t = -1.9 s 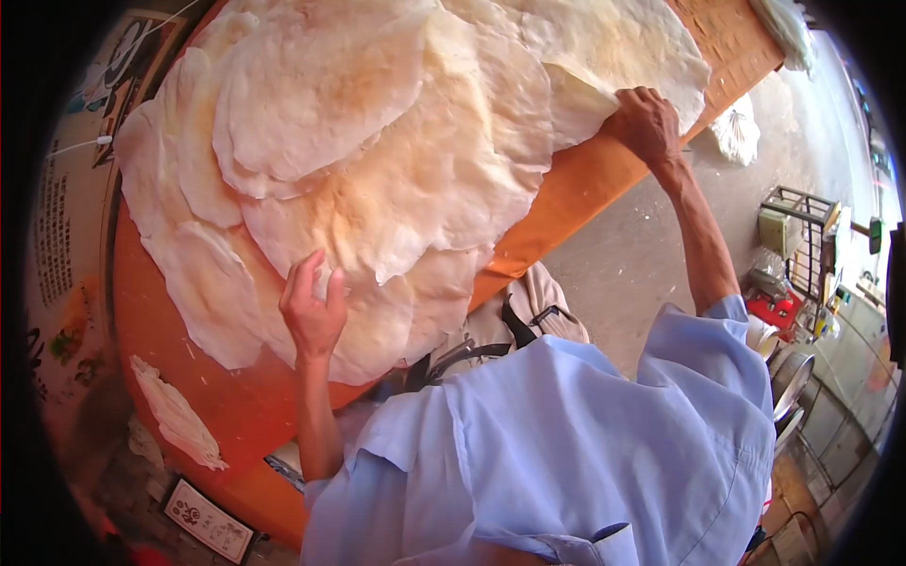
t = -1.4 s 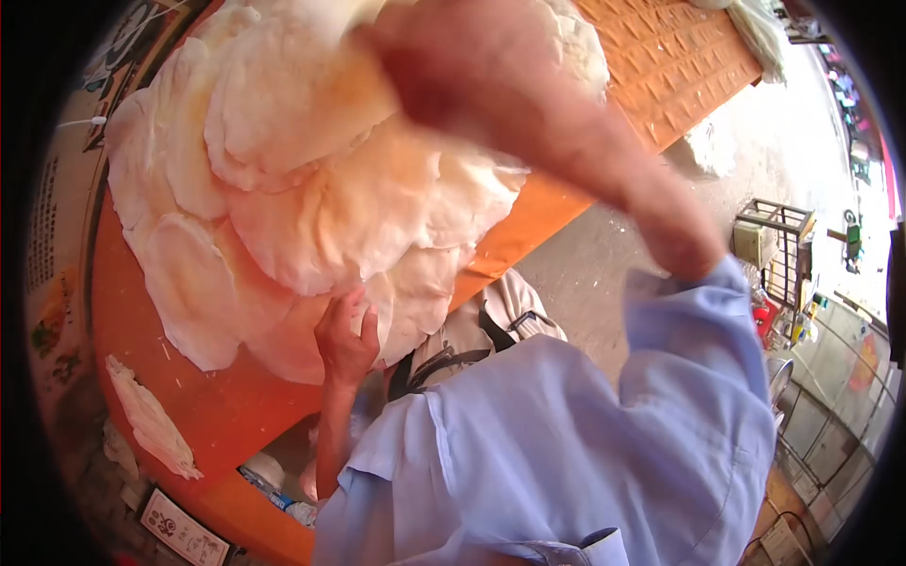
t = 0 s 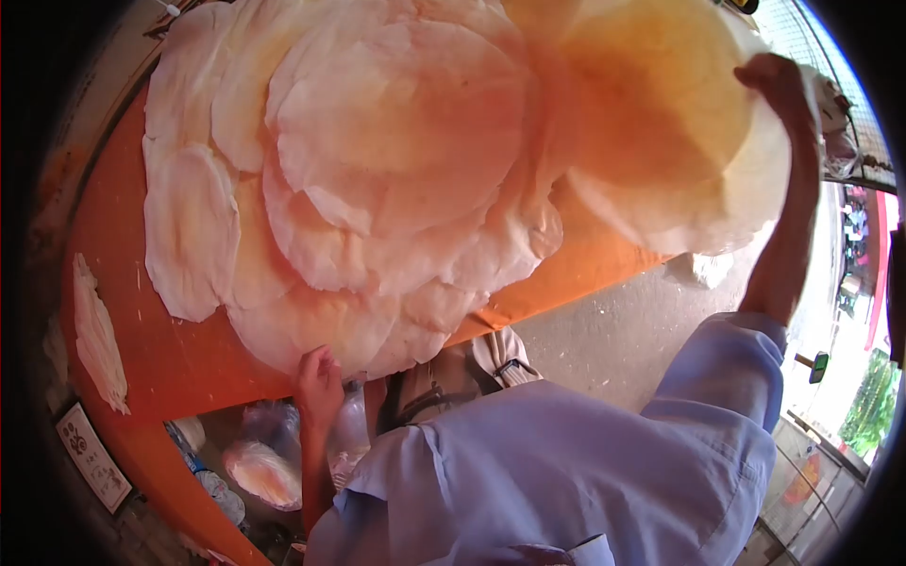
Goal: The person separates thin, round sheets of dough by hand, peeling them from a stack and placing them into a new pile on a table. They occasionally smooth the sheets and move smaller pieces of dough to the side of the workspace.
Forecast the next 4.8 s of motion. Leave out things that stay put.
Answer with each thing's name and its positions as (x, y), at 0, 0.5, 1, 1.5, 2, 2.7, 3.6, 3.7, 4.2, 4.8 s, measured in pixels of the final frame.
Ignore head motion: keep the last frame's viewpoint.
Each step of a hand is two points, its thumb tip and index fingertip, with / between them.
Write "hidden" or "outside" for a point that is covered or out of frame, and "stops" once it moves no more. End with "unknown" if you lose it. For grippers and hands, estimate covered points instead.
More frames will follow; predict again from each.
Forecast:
thin round dough sheet: (658, 106) (518, 86) (380, 151) (354, 151) (338, 164) (335, 156) (391, 78) (415, 100) (408, 94) (408, 94)
thin round dough sheet: (558, 29) (558, 29) (558, 29) (558, 29) (558, 29) (558, 29) (558, 29) (558, 29) outside (500, 9)
left hand: (334, 363)/(328, 349) (334, 341)/(336, 327) (296, 305)/(291, 290) (371, 228)/(364, 212) (369, 230)/(370, 225) (331, 189)/(336, 194) (440, 147)/(445, 117) (440, 195)/(443, 159) (331, 284)/(319, 266) (308, 295)/(299, 280)

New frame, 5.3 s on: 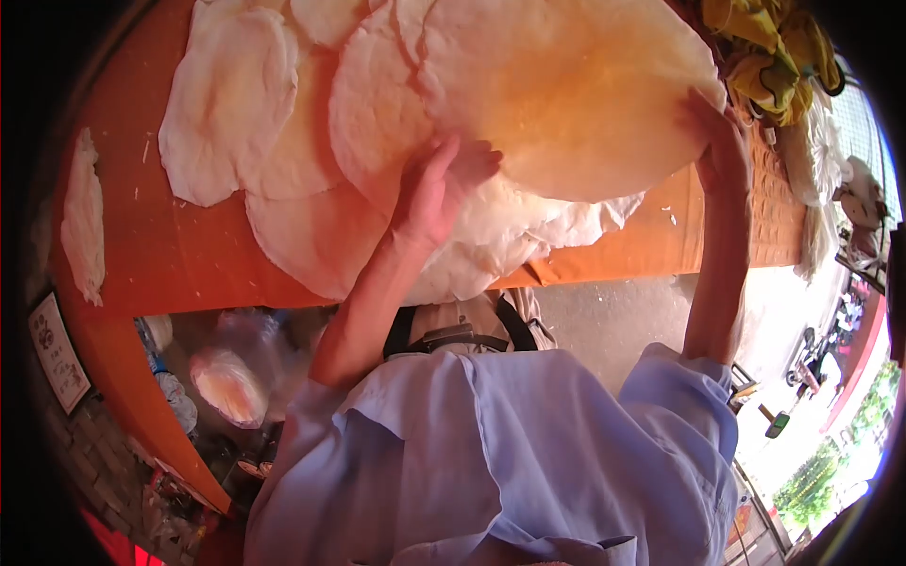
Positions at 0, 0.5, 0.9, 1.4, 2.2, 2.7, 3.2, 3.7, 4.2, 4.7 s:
thin round dough sheet: (580, 92) (566, 95) (567, 99) (569, 103) (552, 116) (480, 117) (480, 117) (480, 117) hidden hidden
thin round dough sheet: hidden hidden hidden (488, 136) (366, 145) stops
thin round dough sheet: (460, 272) (460, 272) (460, 272) (460, 272) (460, 272) (466, 270) (442, 309) (622, 187) (498, 140) (498, 140)
thin round dough sheet: (326, 241) (326, 241) (326, 241) (326, 241) (326, 241) (341, 258) (323, 260) (329, 259) (323, 260) (290, 243)
left hand: (447, 138)/(463, 131) (460, 141)/(460, 135) (478, 127)/(480, 120) (496, 142)/(500, 131) (270, 216)/(257, 200) (271, 265)/(268, 256) (230, 253)/(239, 227) (270, 258)/(273, 252) (264, 261)/(270, 242) (272, 257)/(274, 242)
right hand: (690, 100)/(683, 93) (526, 183)/(539, 147) (523, 155)/(522, 143) (551, 127)/(544, 123) (455, 42)/(437, 24) (513, 267)/(510, 270) (531, 284)/(526, 278) unknown

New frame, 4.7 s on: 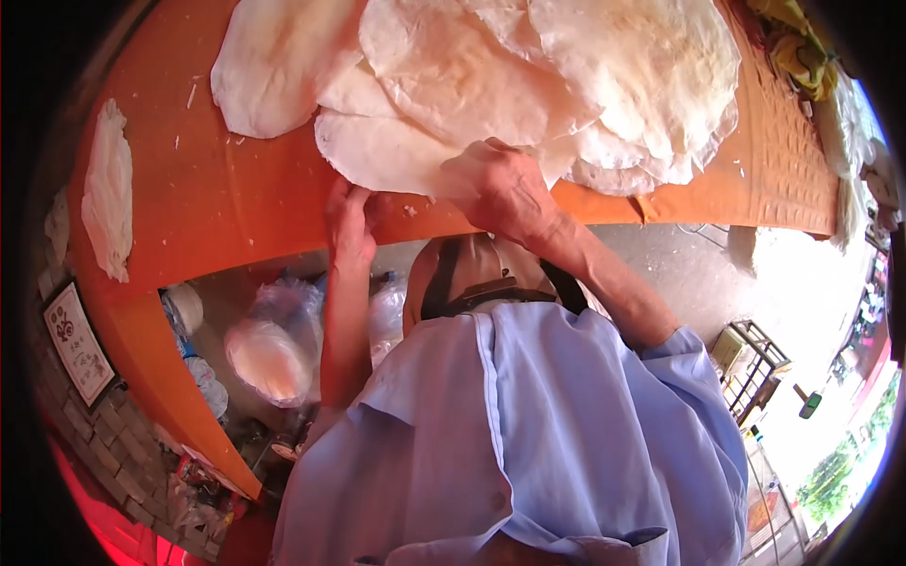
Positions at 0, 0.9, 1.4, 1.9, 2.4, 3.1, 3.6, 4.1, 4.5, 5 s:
thin round dough sheet: (403, 153) (545, 55) outside hidden hidden hidden hidden hidden hidden hidden
thin round dough sheet: hidden (357, 214) (248, 136) outside outside outside outside outside outside hidden
thin round dough sheet: (280, 59) (280, 59) (280, 59) (280, 59) (291, 44) (295, 96) (283, 93) (288, 93) (334, 83) (563, 39)
thin round dough sheet: hidden hidden hidden hidden hidden hidden hidden hidden (264, 79) (212, 44)
left hand: (367, 177)/(367, 165) (249, 256)/(266, 218) (133, 160)/(151, 130) (412, 2)/outside (303, 95)/(306, 79) (307, 146)/(307, 127) (323, 118)/(324, 96) (328, 110)/(325, 93) (230, 118)/(239, 103) unknown
right hand: (465, 195)/(463, 181) outside (666, 29)/(677, 13) (627, 134)/(638, 115) (370, 160)/(381, 155) (340, 60)/(343, 79) (318, 70)/(328, 78) (319, 92)/(333, 81) (356, 22)/(357, 28) (662, 57)/(710, 61)

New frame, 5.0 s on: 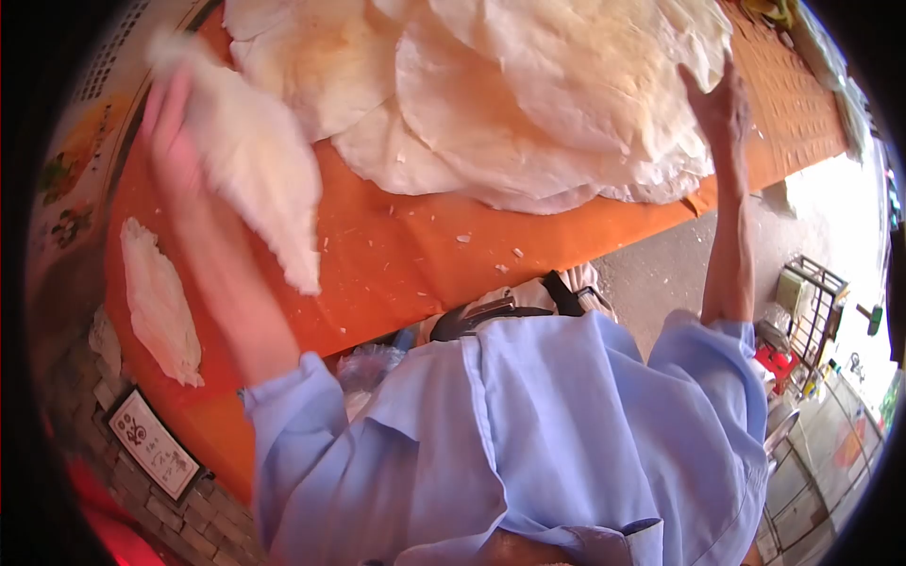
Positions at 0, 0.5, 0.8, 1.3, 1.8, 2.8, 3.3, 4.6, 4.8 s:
thin round dough sheet: (252, 156) (526, 37) (526, 37) (526, 37) (526, 37) hidden hidden hidden hidden
thin round dough sheet: (323, 68) (323, 68) (311, 68) (262, 98) (320, 203) (572, 32) (572, 32) (572, 32) hidden
thin round dough sheet: (382, 149) (382, 149) (382, 149) (382, 149) (380, 144) (376, 135) (361, 209) (752, 1) (629, 3)
thin round dough sheet: hidden hidden hidden hidden hidden hidden hidden (348, 234) (313, 234)
left hand: (189, 70)/(200, 58) (322, 116)/(303, 114) (274, 111)/(277, 116) (205, 158)/(202, 142) (310, 290)/(316, 270) (372, 139)/(367, 131) (320, 272)/(321, 248) (294, 304)/(284, 282) (231, 275)/(230, 247)
right hand: (678, 68)/(716, 56) (619, 128)/(645, 102) (621, 127)/(643, 101) (597, 98)/(611, 89) (373, 183)/(379, 180) (534, 203)/(533, 195) (424, 280)/(436, 246) unknown

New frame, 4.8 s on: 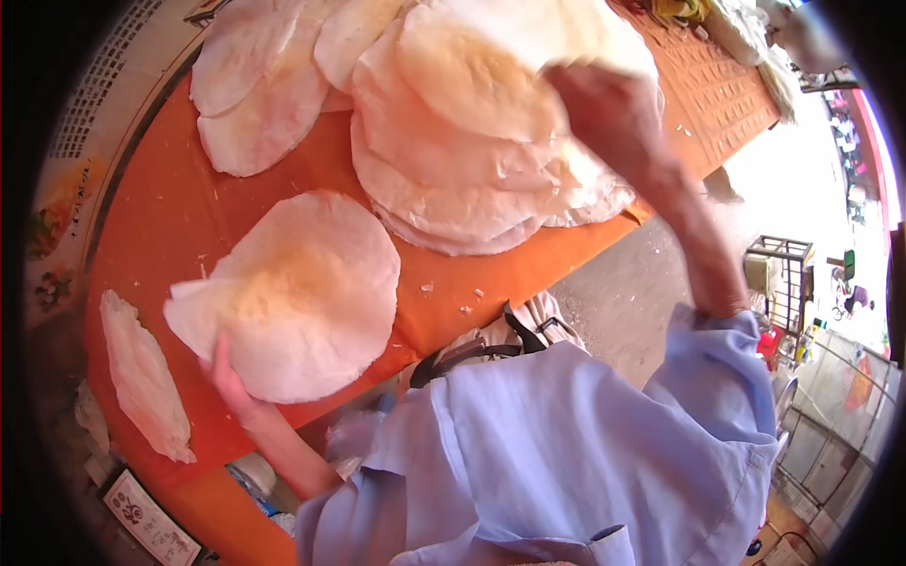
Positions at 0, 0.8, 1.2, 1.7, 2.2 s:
thin round dough sheet: (290, 297) (453, 86) (436, 100) (455, 93) (455, 93)
thin round dough sheet: (351, 37) (351, 37) (351, 37) (352, 14) outside
left hand: (221, 333)/(216, 310) (404, 151)/(396, 138) (329, 115)/(315, 113) (345, 36)/(343, 37) unknown
right hand: (565, 98)/(546, 75) (516, 197)/(516, 171) (481, 124)/(478, 80) (506, 112)/(510, 72) (569, 139)/(575, 108)

